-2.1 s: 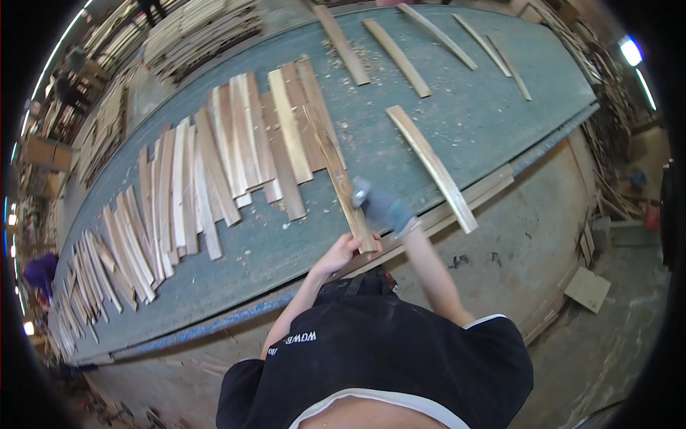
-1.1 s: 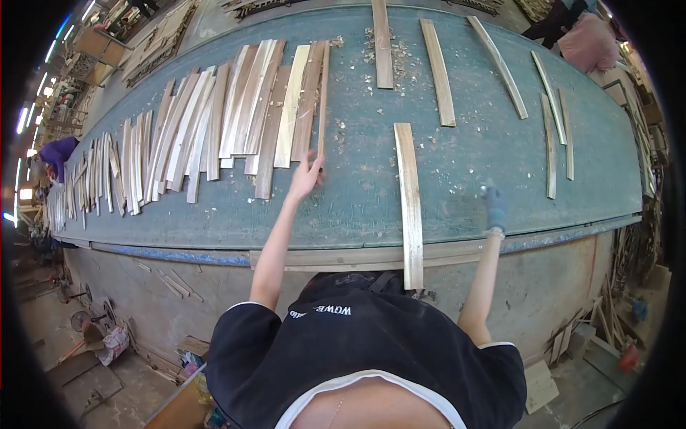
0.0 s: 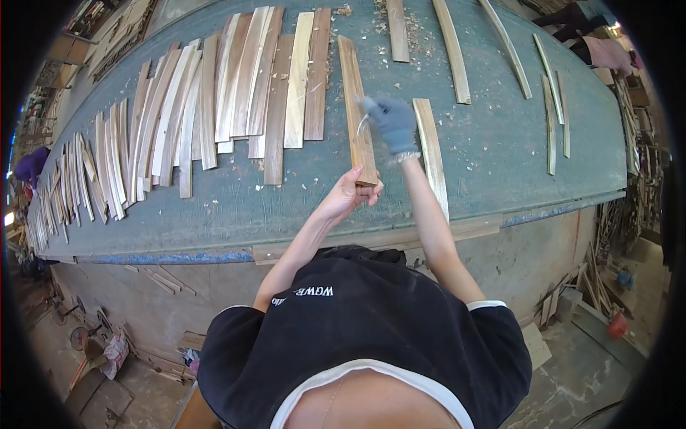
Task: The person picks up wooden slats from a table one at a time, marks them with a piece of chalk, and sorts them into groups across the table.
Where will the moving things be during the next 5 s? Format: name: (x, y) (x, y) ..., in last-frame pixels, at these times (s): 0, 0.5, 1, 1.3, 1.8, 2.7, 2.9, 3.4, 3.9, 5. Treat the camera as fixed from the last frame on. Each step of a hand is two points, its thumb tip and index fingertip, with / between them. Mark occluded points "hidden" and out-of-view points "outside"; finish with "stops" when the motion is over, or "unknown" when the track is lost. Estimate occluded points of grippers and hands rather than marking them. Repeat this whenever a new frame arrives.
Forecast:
white chalk piece: (362, 102) (386, 150) (416, 193) (443, 198) (334, 161) (365, 182) (338, 164) (318, 150) (344, 165) (328, 130)
light brown wooden slat: (357, 110) (360, 121) (399, 152) (410, 180) (410, 180) (410, 180) (410, 180) hidden hidden hidden
reddish brown wooden slat: (317, 73) (317, 73) (317, 73) (317, 81) (314, 142) (366, 216) (366, 216) (366, 216) hidden hidden
pale yellow wooden slat: (299, 79) (299, 79) (299, 79) (299, 79) (299, 79) (296, 131) (301, 142) (285, 166) (278, 177) (233, 129)
left hand: (357, 163)/(378, 178) (377, 184)/(374, 195) (326, 125)/(305, 106) (315, 136)/(316, 132) (321, 182)/(340, 209) (290, 176)/(314, 173) (297, 184)/(329, 188) (296, 196)/(325, 207) (296, 199)/(319, 222) (277, 191)/(275, 186)
right hand: (365, 103)/(374, 114) (386, 136)/(379, 154) (423, 183)/(415, 195) (446, 195)/(447, 200) (337, 143)/(326, 160) (372, 169)/(359, 177) (342, 159)/(340, 167) (309, 153)/(317, 151) (347, 157)/(341, 171) (335, 119)/(331, 129)

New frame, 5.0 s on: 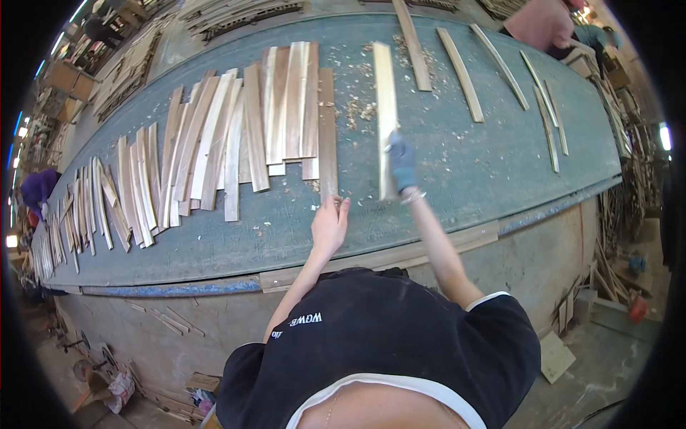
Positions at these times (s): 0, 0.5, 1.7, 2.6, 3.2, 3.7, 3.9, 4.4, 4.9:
white chalk piece: (387, 148) (390, 133) (414, 201) (365, 201) (393, 199) (374, 199) (363, 190) (302, 168) (296, 200)
pale yellow wooden slat: (386, 118) (377, 84) stops
grey-brown wooden slat: (328, 134) (336, 147) (463, 189) stops
brown slat with cream edge: (310, 99) (310, 99) (328, 135) (350, 169) (353, 165) (327, 170) (329, 205) (318, 226) (311, 226)
left hand: (347, 202)/(340, 200) (344, 200)/(352, 192) (311, 186)/(316, 180) (350, 220)/(357, 225) (330, 240)/(336, 237) (311, 258)/(316, 257) (336, 262)/(338, 258) (324, 288)/(323, 288) (313, 286)/(314, 284)
right hand: (395, 137)/(388, 148) (392, 121)/(387, 137) (420, 192)/(409, 201) (371, 189)/(364, 200) (400, 188)/(389, 200) (383, 192)/(374, 204) (374, 184)/(369, 189) (304, 164)/(308, 162) (295, 200)/(289, 204)

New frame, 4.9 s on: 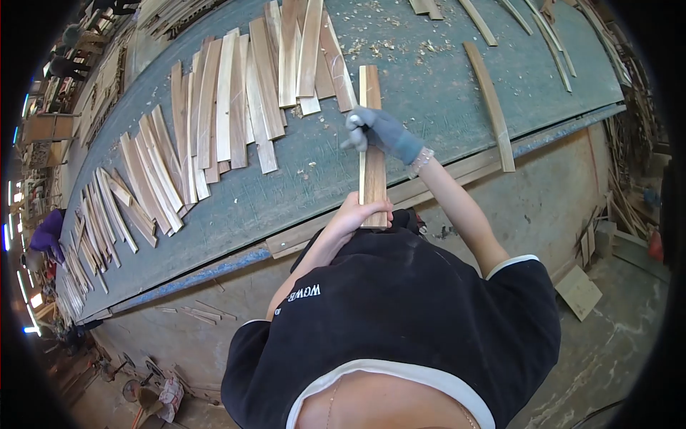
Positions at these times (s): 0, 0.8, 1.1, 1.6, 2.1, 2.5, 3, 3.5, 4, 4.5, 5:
white chalk piece: (354, 120) (371, 97) (402, 98) (422, 131) (426, 144) (420, 124) (437, 113) (441, 118) (421, 90) (387, 82) (430, 130)
brown slat with cream edge: (372, 146) (369, 154) (360, 135) (342, 116) (312, 53) (310, 2) (387, 4) (417, 33) (421, 129) (416, 131) (423, 116)
left hand: (390, 205)/(388, 204) (386, 207)/(382, 209) (373, 213)/(370, 209) (369, 199)/(357, 191) (345, 184)/(337, 179) (373, 148)/(362, 144) (456, 150)/(439, 146) (448, 119)/(448, 132) (451, 183)/(442, 184) (447, 184)/(438, 185) (453, 173)/(443, 187)
right hand: (355, 119)/(346, 126) (371, 99)/(375, 94) (401, 101)/(405, 95) (422, 134)/(429, 126) (424, 147)/(429, 140) (420, 127)/(423, 118) (439, 115)/(439, 107) (442, 121)/(442, 113) (427, 95)/(426, 91) (388, 80)/(394, 78) (434, 127)/(425, 137)

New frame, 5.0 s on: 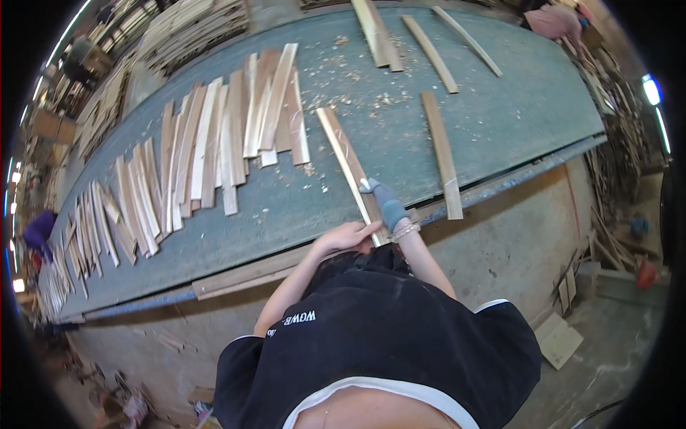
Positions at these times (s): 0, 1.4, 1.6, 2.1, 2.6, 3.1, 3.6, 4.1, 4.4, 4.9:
white chalk piece: (364, 183) (350, 146) (415, 135) (480, 110) (426, 137) (309, 73) (298, 122) (301, 102) (305, 94) (287, 111)
brown slat with cream edge: (352, 172) (425, 43) (425, 43) (425, 43) (425, 43) hidden hidden hidden hidden hidden
pinkish brown wooden slat: (279, 97) (334, 130) (398, 106) (476, 90) (412, 102) (310, 35) (270, 45) stops
cream and tan wooden slat: hidden (273, 88) (273, 88) (273, 88) (273, 88) (268, 88) (267, 109) (284, 77) (295, 48) (290, 45)
left hand: (377, 223)/(372, 236) (296, 152)/(287, 156) (274, 140)/(256, 131) (283, 136)/(264, 121) (280, 126)/(262, 112) (285, 124)/(262, 112) (268, 142)/(295, 140) (259, 143)/(243, 139) (254, 138)/(242, 128) (247, 119)/(272, 116)
right hand: (368, 181)/(360, 191) (357, 139)/(352, 150) (423, 136)/(417, 135) (485, 104)/(483, 114) (431, 131)/(435, 140) (307, 69)/(317, 67) (301, 118)/(295, 125) (307, 91)/(304, 107) (307, 92)/(308, 99) (288, 105)/(281, 111)

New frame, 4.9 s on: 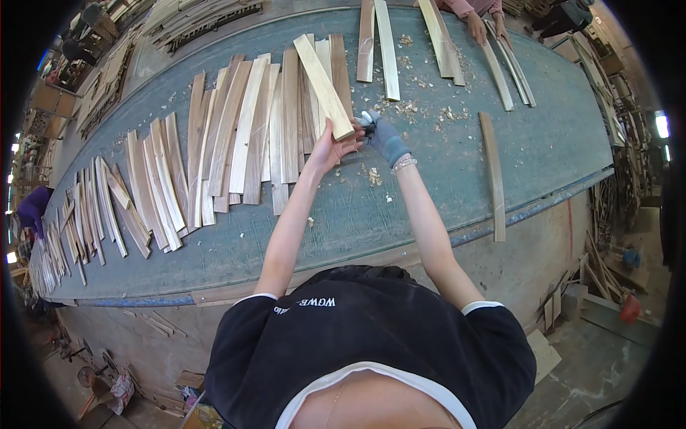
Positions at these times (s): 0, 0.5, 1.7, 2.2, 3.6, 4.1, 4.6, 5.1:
white chalk piece: (367, 117) (366, 76) hidden (362, 133) (340, 199) (364, 239) (356, 276) (360, 263)
yellowish cream wooden slat: (324, 86) (358, 63) (356, 74) stops
whitish wooden slat: (328, 103) (325, 99) (375, 71) stops
curved brown wooden slat: (342, 84) (342, 84) (336, 76) (312, 93) (328, 139) (344, 175) (302, 197) (322, 186)
brown and cream streaked slat: hidden (308, 88) (308, 88) (308, 88) (308, 88) (294, 100) (278, 158) (278, 158)
left hand: (326, 118)/(353, 120) (342, 163)/(318, 142) (341, 101)/(337, 101) (306, 129)/(336, 134) (323, 149)/(312, 131) (297, 150)/(292, 136) (297, 153)/(296, 142) (284, 153)/(279, 132)
right hand: (370, 111)/(359, 115) (371, 73)/(365, 85) (348, 126)/(354, 129) (371, 131)/(355, 136) (339, 199)/(348, 197) (362, 237)/(370, 236) (358, 275)/(366, 273) (363, 266)/(369, 262)

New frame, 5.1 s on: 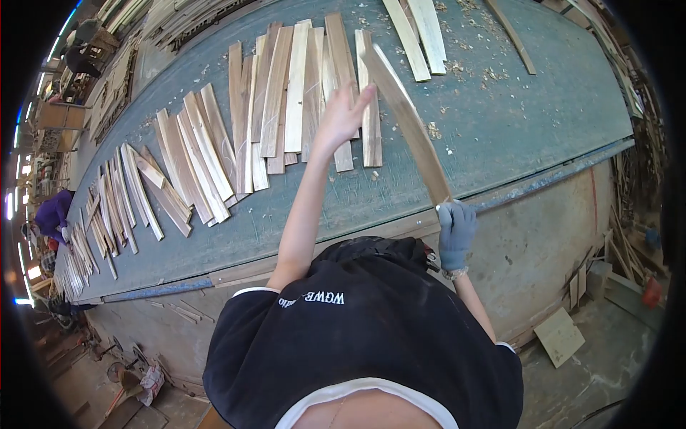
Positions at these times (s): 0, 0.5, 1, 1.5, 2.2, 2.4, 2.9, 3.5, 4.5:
white chalk piece: (439, 209) (451, 200) (415, 159) (400, 156) (378, 125) (372, 117) (380, 170) (502, 104) (431, 171)
curved brown wooden slat: (411, 125) (425, 155) (417, 161) (417, 161) (417, 161) (417, 161) (417, 161) (417, 161) (409, 170)
brown and cream streaked slat: (369, 102) (371, 97) (372, 133) (365, 136) (356, 144) (356, 143) (371, 142) (485, 74) (495, 84)
tan slat with white edge: hidden (334, 85) (334, 85) (334, 85) (334, 85) (334, 85) (334, 85) (334, 85) (346, 119)
left hand: (372, 92)/(354, 79) (383, 143)/(369, 132) (369, 168)/(397, 182) (363, 171)/(390, 196) (354, 183)/(380, 200) (352, 184)/(378, 201) (374, 198)/(389, 216) (362, 138)/(344, 112) (328, 159)/(357, 173)
right hand: (443, 212)/(448, 208) (457, 195)/(453, 195) (418, 154)/(406, 162) (406, 148)/(391, 156) (377, 123)/(379, 122) (367, 117)/(373, 114) (391, 160)/(379, 169) (506, 99)/(503, 100) (432, 165)/(431, 171)

